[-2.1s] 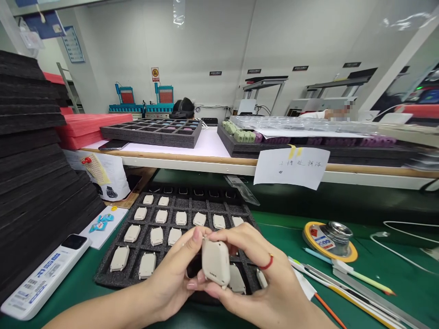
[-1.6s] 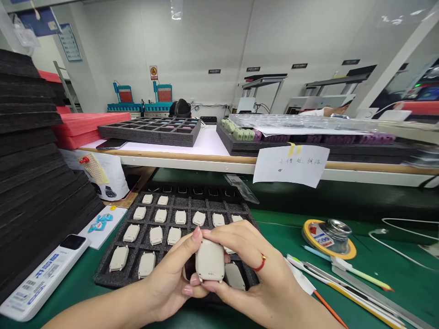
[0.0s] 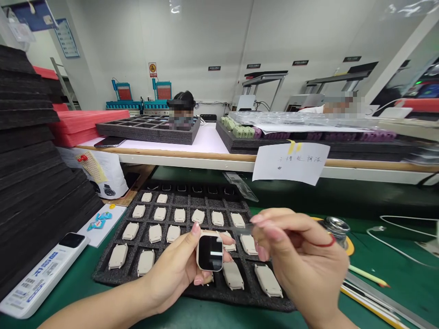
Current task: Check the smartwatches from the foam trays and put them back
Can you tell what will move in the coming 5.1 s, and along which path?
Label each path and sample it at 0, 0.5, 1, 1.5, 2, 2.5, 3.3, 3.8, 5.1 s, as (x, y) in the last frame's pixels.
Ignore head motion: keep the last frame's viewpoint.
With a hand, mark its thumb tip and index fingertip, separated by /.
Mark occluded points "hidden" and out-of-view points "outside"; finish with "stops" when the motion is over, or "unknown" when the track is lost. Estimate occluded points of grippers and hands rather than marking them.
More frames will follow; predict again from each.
beige smartwatch: (210, 252) (209, 251) (214, 261) (208, 253) (213, 247) (211, 241) (196, 195) (222, 195) hidden
left hand: (205, 221)/(229, 245) (199, 221)/(224, 241) (208, 231)/(220, 253) (202, 219)/(209, 238) (192, 208)/(193, 215) (192, 213)/(193, 222) (210, 236)/(206, 242) (211, 238)/(207, 244) (215, 247)/(211, 251)
right hand: (258, 224)/(259, 233) (238, 256)/(226, 253) (201, 287)/(202, 233) (210, 263)/(204, 230) (217, 259)/(199, 229) (215, 250)/(203, 237) (191, 194)/(192, 190) (214, 198)/(215, 192) (205, 182)/(206, 179)

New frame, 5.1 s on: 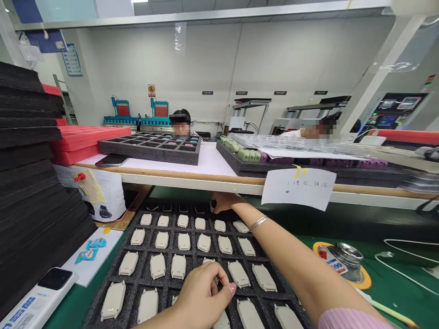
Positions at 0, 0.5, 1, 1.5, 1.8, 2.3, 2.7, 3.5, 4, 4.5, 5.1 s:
beige smartwatch: hidden hidden (199, 204) (249, 294) (258, 309) (273, 324) outside (274, 326) (279, 328) outside (265, 320)
beige smartwatch: hidden hidden (195, 205) (233, 286) (243, 302) (255, 318) (255, 323) (260, 325) (261, 322) (254, 318) (249, 318)
beige smartwatch: hidden hidden (191, 206) (221, 284) (229, 298) (239, 314) (238, 320) (244, 327) (243, 317) (237, 315) (233, 320)
left hand: (232, 285)/(227, 290) (232, 288)/(227, 292) (228, 273)/(222, 279) (221, 259)/(235, 257) (223, 267)/(235, 261) (242, 293)/(250, 290) outside/(256, 298) outside/(265, 285) outside/(257, 292) outside/(264, 291) outside/(262, 292)
right hand: (210, 202)/(209, 198) (198, 209)/(199, 205) (191, 209)/(194, 201) (222, 302)/(216, 249) (224, 327)/(220, 264) outside/(234, 268) outside/(234, 265) outside/(234, 235) outside/(259, 244) outside/(249, 251) outside/(259, 277)

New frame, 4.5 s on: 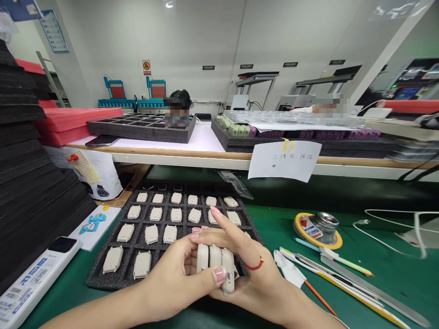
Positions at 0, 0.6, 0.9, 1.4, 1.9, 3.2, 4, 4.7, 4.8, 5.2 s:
beige smartwatch: (228, 270) (224, 261) (228, 273) (227, 261) (208, 247) (207, 259) (211, 256) (210, 253) (213, 247) (212, 247)
beige smartwatch: (215, 260) (211, 260) (215, 272) (215, 260) (198, 254) (194, 262) (191, 259) (191, 249) (192, 241) (183, 235)
beige smartwatch: (202, 259) (198, 262) (201, 275) (203, 262) (186, 252) (185, 265) (182, 259) (182, 247) (182, 241) (179, 250)
left hand: (230, 266)/(231, 244) (236, 290)/(229, 245) (237, 296)/(234, 253) (232, 293)/(220, 223) (205, 227)/(217, 240) (195, 223)/(219, 246) (199, 225)/(217, 245) (202, 230)/(210, 239) (203, 230)/(204, 235) (183, 215)/(194, 227)
right hand: (200, 280)/(212, 209) (208, 322)/(213, 225) (250, 233)/(219, 196) (197, 291)/(209, 199) (203, 273)/(202, 228) (229, 294)/(208, 282) (202, 283)/(204, 234) (208, 270)/(199, 232) (210, 259)/(204, 225) (214, 261)/(208, 240)

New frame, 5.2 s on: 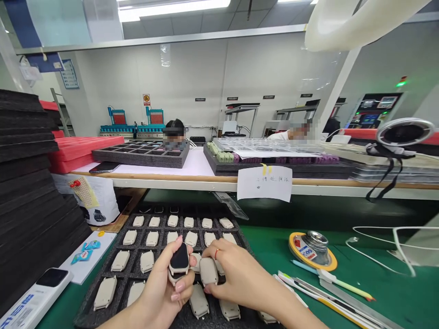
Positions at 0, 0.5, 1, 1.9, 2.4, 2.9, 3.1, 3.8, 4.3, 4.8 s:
beige smartwatch: (209, 271) (210, 278) (209, 281) hidden hidden hidden hidden hidden hidden hidden
beige smartwatch: (179, 259) (191, 264) (195, 265) (198, 279) (197, 278) (195, 273) (195, 274) (199, 277) (209, 258) (209, 277)
beige smartwatch: (176, 274) (179, 272) (181, 276) (181, 285) (180, 286) (180, 284) (180, 284) (181, 283) (179, 261) (186, 257)
left hand: (180, 237)/(189, 250) (182, 239)/(202, 254) (186, 238)/(203, 258) (190, 241)/(216, 267) (190, 240)/(214, 267) (189, 239)/(210, 267) (190, 239)/(211, 268) (192, 239)/(208, 267) (194, 241)/(193, 251) (187, 233)/(199, 247)
right hand: (211, 287)/(205, 264) (209, 300)/(207, 276) (206, 266)/(205, 254) (235, 241)/(232, 240) (235, 262)/(220, 245) (224, 302)/(200, 291) (216, 311)/(193, 298) (204, 289)/(200, 253) (211, 266)/(204, 239) (209, 296)/(200, 246)

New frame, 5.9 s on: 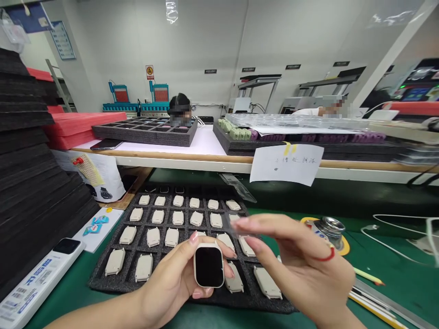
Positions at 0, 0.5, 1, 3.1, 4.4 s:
left hand: (201, 229)/(232, 255) (201, 228)/(225, 248) (195, 223)/(211, 246) unknown
right hand: (248, 237)/(247, 227) (222, 292)/(203, 283) (210, 275)/(206, 238) (218, 268)/(204, 251) (219, 188)/(218, 183)

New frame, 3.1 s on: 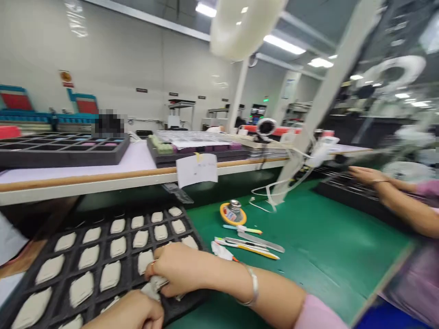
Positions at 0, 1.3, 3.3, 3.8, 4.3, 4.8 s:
stack of three beige smartwatches: hidden hidden (68, 224) (120, 272) (145, 271) (145, 283)
right hand: (164, 289)/(149, 279) (161, 203)/(160, 198) (62, 230)/(70, 225) (111, 296)/(99, 255) (136, 296)/(127, 226) (131, 317)/(137, 221)

